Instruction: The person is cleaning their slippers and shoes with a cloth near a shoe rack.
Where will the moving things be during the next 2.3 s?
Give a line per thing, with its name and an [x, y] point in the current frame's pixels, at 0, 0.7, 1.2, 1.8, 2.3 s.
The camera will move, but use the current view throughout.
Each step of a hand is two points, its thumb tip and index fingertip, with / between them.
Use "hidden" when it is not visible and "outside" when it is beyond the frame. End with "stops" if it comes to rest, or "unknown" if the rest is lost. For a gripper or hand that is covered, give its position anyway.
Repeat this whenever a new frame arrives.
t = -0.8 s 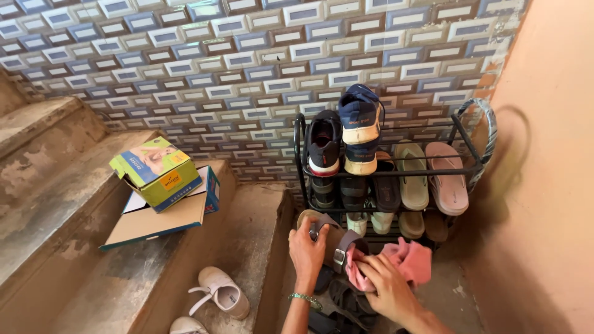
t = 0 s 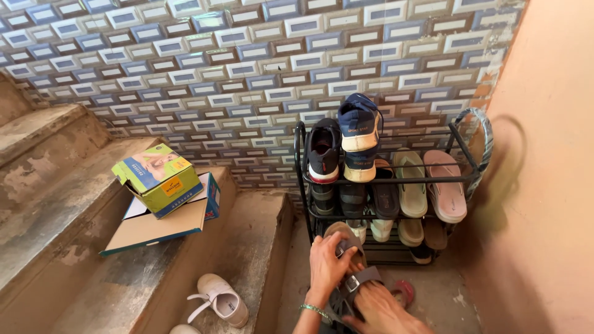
brown sandal with buckle straps: [355, 267] [339, 252] [335, 246] [317, 248] [330, 254]
pink cloth: [363, 256] [333, 245] [334, 293] [389, 251] [357, 296]
left hand: [356, 248]/[345, 239] [335, 233]/[322, 226] [325, 229]/[314, 223] [291, 225]/[280, 220] [313, 231]/[300, 219]
right hand: [348, 318]/[348, 278] [340, 292]/[336, 258] [337, 299]/[339, 262] [394, 248]/[386, 233] [349, 279]/[351, 262]

